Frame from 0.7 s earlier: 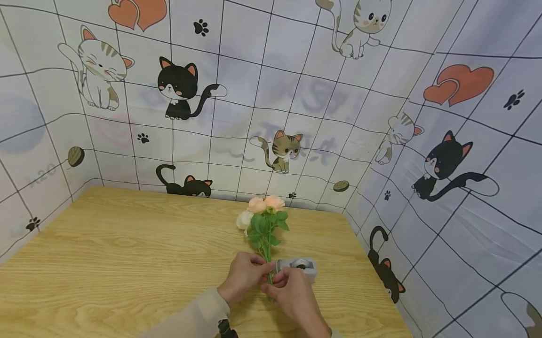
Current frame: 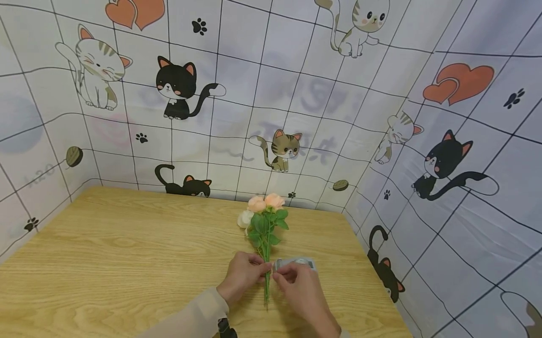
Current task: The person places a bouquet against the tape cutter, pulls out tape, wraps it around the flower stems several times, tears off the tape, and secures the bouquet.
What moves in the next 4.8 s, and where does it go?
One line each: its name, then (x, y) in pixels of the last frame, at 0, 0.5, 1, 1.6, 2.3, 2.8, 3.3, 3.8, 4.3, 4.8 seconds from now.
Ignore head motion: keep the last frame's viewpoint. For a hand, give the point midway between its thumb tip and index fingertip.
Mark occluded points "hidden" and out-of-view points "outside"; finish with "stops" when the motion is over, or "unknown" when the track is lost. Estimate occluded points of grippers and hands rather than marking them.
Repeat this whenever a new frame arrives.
bouquet of peach and white roses: (264, 235) (262, 235) (263, 236) (263, 237) (259, 236) (255, 229) (246, 223) (239, 219) stops
left hand: (273, 267) (271, 266) (272, 267) (273, 270) (268, 267) (264, 262) (255, 257) (249, 255) stops
right hand: (277, 276) (291, 263) (294, 266) (295, 265) (296, 265) (295, 263) (282, 260) (256, 273) (241, 279) (245, 282)

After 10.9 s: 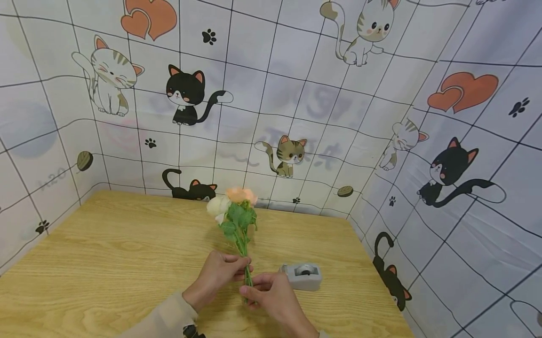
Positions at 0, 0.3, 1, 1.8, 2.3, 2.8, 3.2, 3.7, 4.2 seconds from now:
bouquet of peach and white roses: (238, 230) (241, 230) (245, 232) (224, 229) (204, 225) (183, 223) (168, 221) stops
left hand: (253, 261) (253, 261) (250, 259) (228, 254) (205, 251) (181, 248) (164, 247) (157, 246) (159, 246)
right hand: (244, 289) (243, 292) (244, 289) (262, 277) (274, 270) (289, 263) (301, 261) (305, 262) (308, 261)

